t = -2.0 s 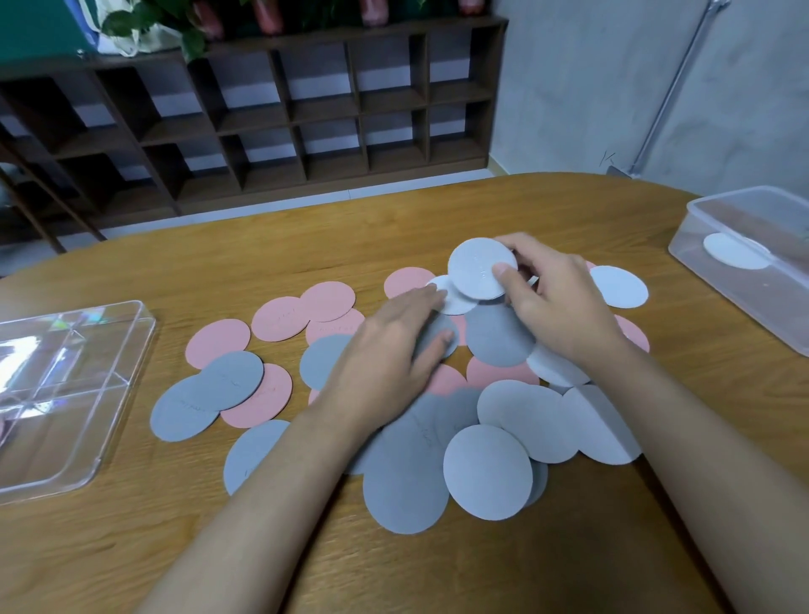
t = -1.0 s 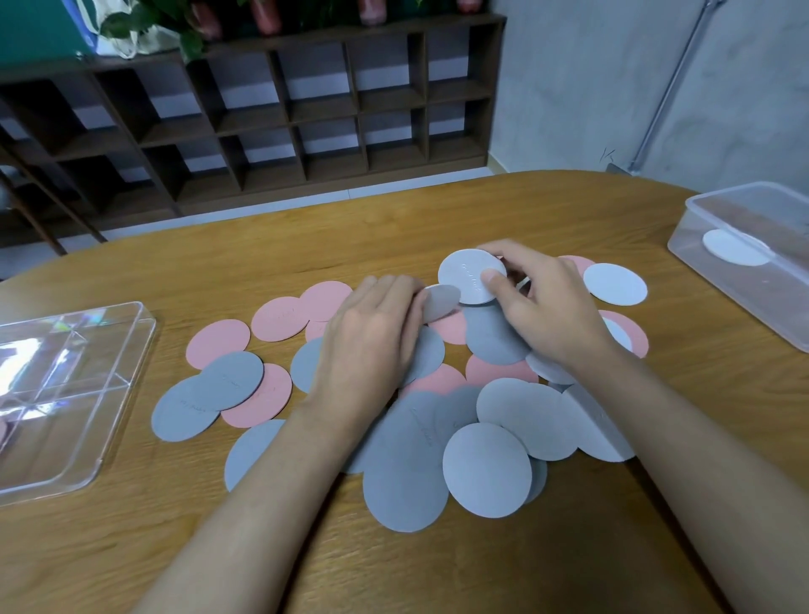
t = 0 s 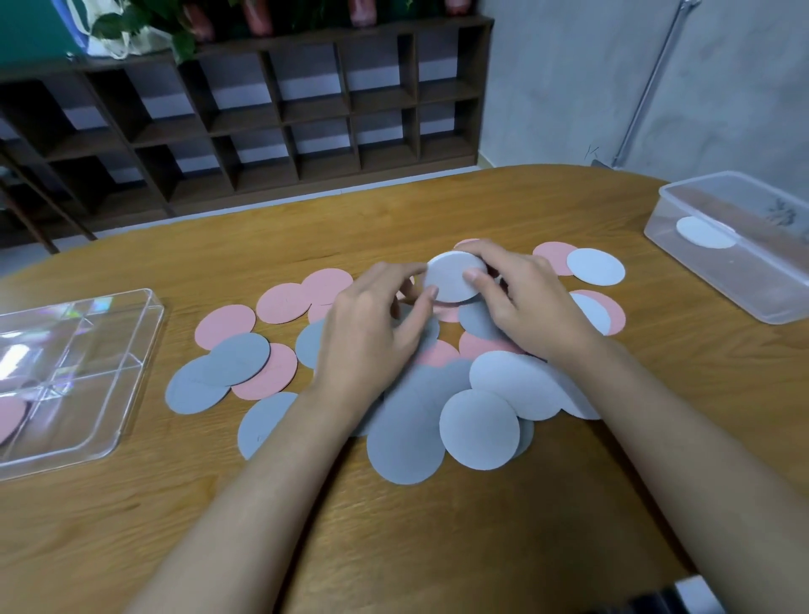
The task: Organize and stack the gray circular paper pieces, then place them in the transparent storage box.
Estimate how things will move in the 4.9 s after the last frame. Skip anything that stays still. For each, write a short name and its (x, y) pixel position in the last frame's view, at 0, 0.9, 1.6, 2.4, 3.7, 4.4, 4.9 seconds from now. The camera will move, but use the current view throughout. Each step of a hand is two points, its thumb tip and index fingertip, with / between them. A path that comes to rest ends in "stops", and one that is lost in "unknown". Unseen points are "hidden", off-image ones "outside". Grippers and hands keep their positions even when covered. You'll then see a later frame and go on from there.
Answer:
stack of white paper circles: (454, 276) (499, 336) (491, 342) (563, 327) (514, 347) (537, 334) (534, 334)
white paper circle: (479, 429) (475, 391) (488, 345) hidden hidden hidden hidden
white paper circle: (530, 389) (530, 389) (530, 389) (526, 376) (511, 353) hidden hidden
white paper circle: (494, 371) (494, 371) (494, 371) (494, 371) (494, 371) (495, 367) (499, 334)
left hand: (428, 288)/(426, 271) (469, 379)/(461, 362) (472, 335)/(462, 327) (518, 391)/(505, 377) (489, 340)/(477, 330) (514, 414)/(490, 385) (477, 343)/(476, 344)
right hand: (476, 271)/(457, 258) (523, 337)/(508, 299) (515, 344)/(497, 311) (592, 336)/(572, 298) (537, 350)/(519, 309) (567, 335)/(544, 305) (568, 337)/(537, 305)

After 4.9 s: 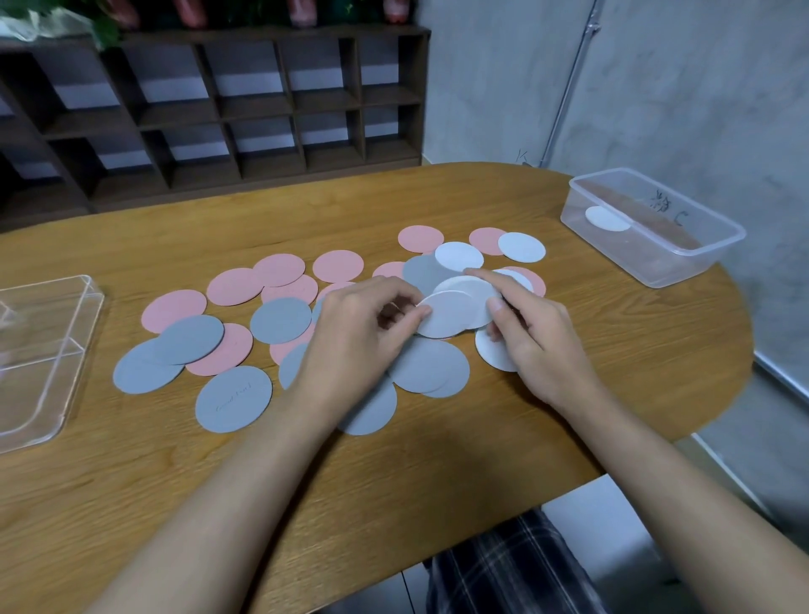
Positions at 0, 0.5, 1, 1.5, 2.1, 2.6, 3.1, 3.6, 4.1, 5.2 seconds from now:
stack of white paper circles: (469, 299) (448, 310) (518, 291) (528, 293) (505, 305) (529, 291) (536, 288) (542, 284) (521, 295) (571, 268)
white paper circle: (494, 349) (494, 349) (494, 349) (521, 332) (504, 314) hidden hidden hidden hidden hidden
white paper circle: hidden hidden (478, 297) (478, 297) (478, 297) (478, 297) (486, 297) (495, 295) (509, 300) hidden
white paper circle: (514, 280) (514, 280) (514, 280) (514, 280) (514, 280) (514, 280) (514, 280) (514, 280) hidden (533, 280)
left hand: (421, 307)/(419, 308) (427, 308)/(429, 291) (478, 345)/(467, 309) (517, 338)/(502, 340) (480, 308)/(469, 306) (492, 317)/(480, 295) (502, 315)/(490, 283) (479, 278)/(474, 292) (491, 295)/(491, 273) (530, 301)/(510, 272)
right hand: (497, 299)/(471, 273) (469, 313)/(460, 268) (541, 290)/(527, 270) (550, 293)/(537, 275) (542, 307)/(512, 281) (552, 291)/(537, 272) (557, 287)/(543, 270) (562, 284)/(550, 266) (551, 294)/(528, 262) (588, 272)/(579, 247)

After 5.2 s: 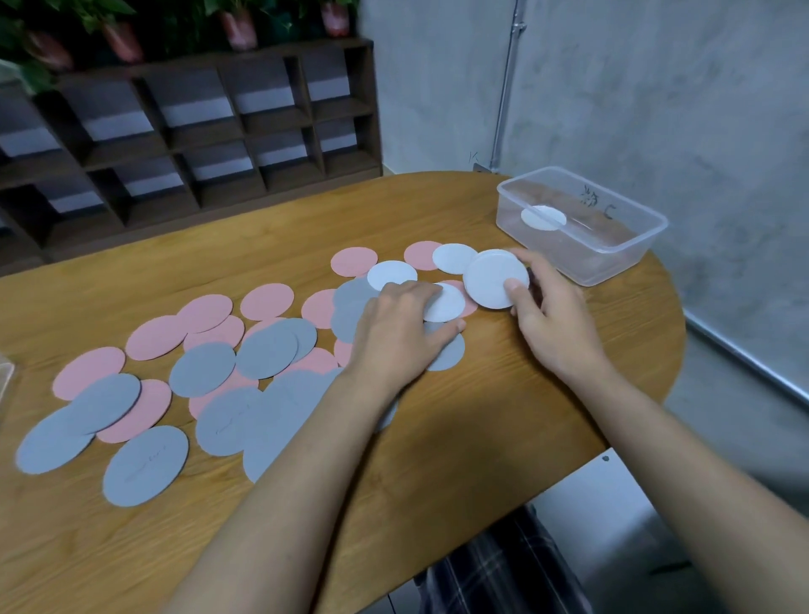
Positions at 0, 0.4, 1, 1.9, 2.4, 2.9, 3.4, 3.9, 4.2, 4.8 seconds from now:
stack of white paper circles: (496, 279) (493, 278) (480, 287) (480, 287) (481, 286) (481, 286) (472, 290) (472, 292) (504, 273) (518, 269)
white paper circle: (392, 273) (392, 273) (392, 273) (400, 277) (404, 280) (425, 290) (464, 300) (471, 301) hidden hidden
left hand: (459, 317)/(440, 288) (431, 284)/(422, 304) (438, 296)/(438, 272) (415, 297)/(402, 262) (407, 283)/(399, 293) (406, 262)/(409, 281) (444, 293)/(447, 294) (450, 286)/(443, 297) (441, 286)/(445, 273) (466, 265)/(450, 244)
right hand: (512, 282)/(502, 257) (508, 282)/(498, 259) (500, 288)/(482, 251) (497, 287)/(488, 266) (498, 287)/(487, 266) (497, 288)/(488, 264) (501, 286)/(477, 251) (484, 297)/(475, 259) (517, 280)/(511, 253) (532, 275)/(531, 250)

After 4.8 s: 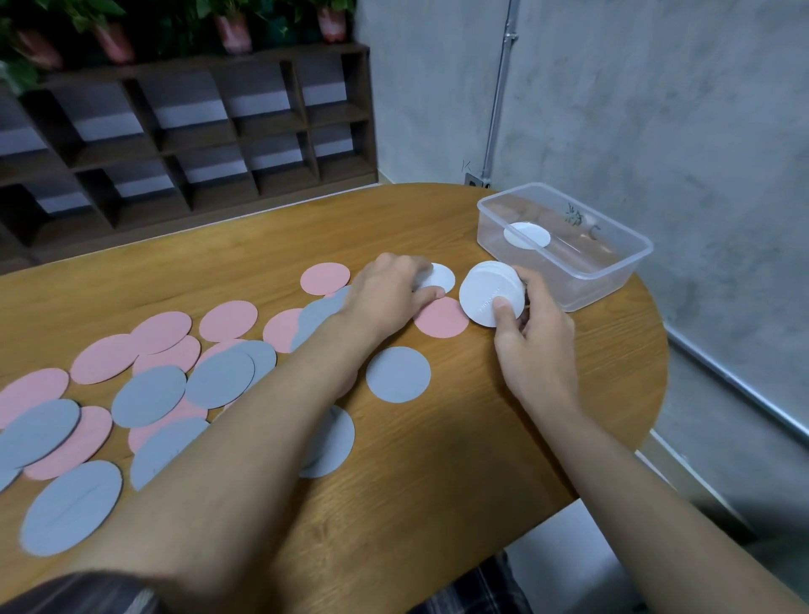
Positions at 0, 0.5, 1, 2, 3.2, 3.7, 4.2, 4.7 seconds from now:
stack of white paper circles: (492, 294) (488, 294) (475, 297) (445, 309) (434, 331) (272, 399) outside outside
white paper circle: (436, 279) (431, 283) (408, 266) (432, 322) hidden hidden hidden hidden
left hand: (441, 286)/(426, 263) (436, 294)/(419, 275) (391, 249)/(387, 261) (407, 315)/(406, 312) (410, 345)/(401, 330) (231, 430)/(214, 405) outside outside
right hand: (506, 301)/(506, 273) (500, 301)/(503, 274) (491, 305)/(487, 274) (474, 312)/(454, 269) (451, 343)/(442, 316) (300, 417)/(294, 390) outside outside

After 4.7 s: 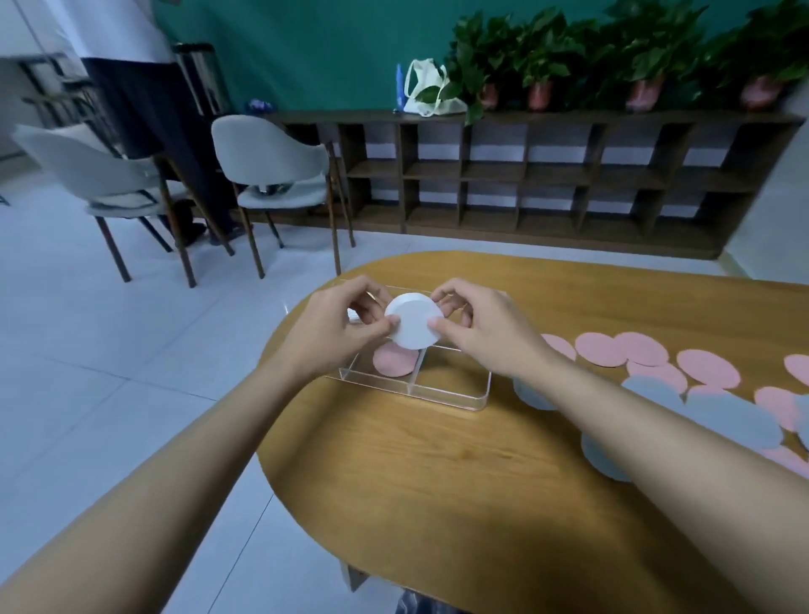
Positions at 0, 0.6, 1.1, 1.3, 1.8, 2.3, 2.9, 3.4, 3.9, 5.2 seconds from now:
gray paper circle: (562, 380) (562, 380) (562, 380) (562, 380) (562, 380) (575, 383) (600, 376) (639, 384) (641, 387) (630, 389)
gray paper circle: (536, 394) (536, 394) (536, 394) (536, 394) (536, 394) hidden hidden (550, 387) (560, 383) (631, 389)
left hand: (394, 323)/(389, 310) (392, 298)/(388, 300) (395, 296)/(393, 293) (421, 297)/(420, 292) (557, 353)/(561, 345) (607, 398)/(578, 370) (594, 360)/(590, 366) (590, 392)/(574, 368) (583, 407)/(573, 379) (604, 385)/(605, 381)
right hand: (430, 321)/(431, 304) (420, 301)/(422, 297) (422, 301)/(424, 281) (444, 304)/(442, 286) (609, 349)/(602, 330) (669, 406)/(656, 382) (627, 403)/(627, 372) (662, 387)/(661, 386) (664, 389)/(659, 384) (665, 385)/(649, 380)

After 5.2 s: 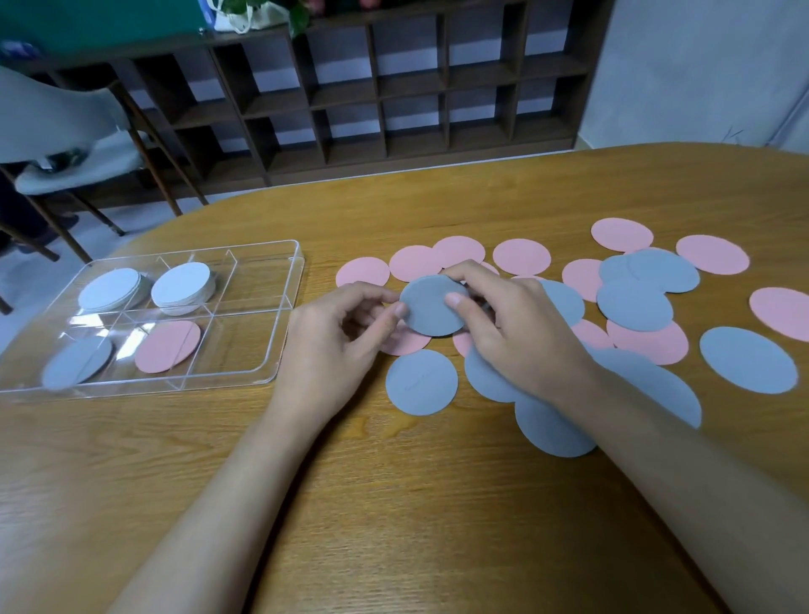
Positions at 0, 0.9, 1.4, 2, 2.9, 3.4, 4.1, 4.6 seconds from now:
gray paper circle: (434, 305) (445, 303) (443, 292) (428, 314) (532, 275) (513, 293) (520, 285) (533, 275)
gray paper circle: (421, 382) (413, 384) (426, 325) (427, 315) hidden hidden hidden hidden
gray paper circle: (490, 376) (490, 376) (490, 376) (490, 376) (505, 351) (503, 291) hidden hidden
left hand: (395, 310)/(396, 305) (423, 369)/(418, 349) (400, 317)/(393, 308) (408, 316)/(408, 311) (500, 346)/(491, 324) (480, 293)/(461, 295) (474, 299)/(461, 270) (474, 321)/(460, 278)
right hand: (458, 291)/(443, 289) (469, 289)/(448, 284) (464, 289)/(437, 286) (448, 304)/(430, 297) (562, 271)/(542, 258) (548, 269)/(509, 259) (544, 280)/(523, 259) (556, 269)/(540, 252)

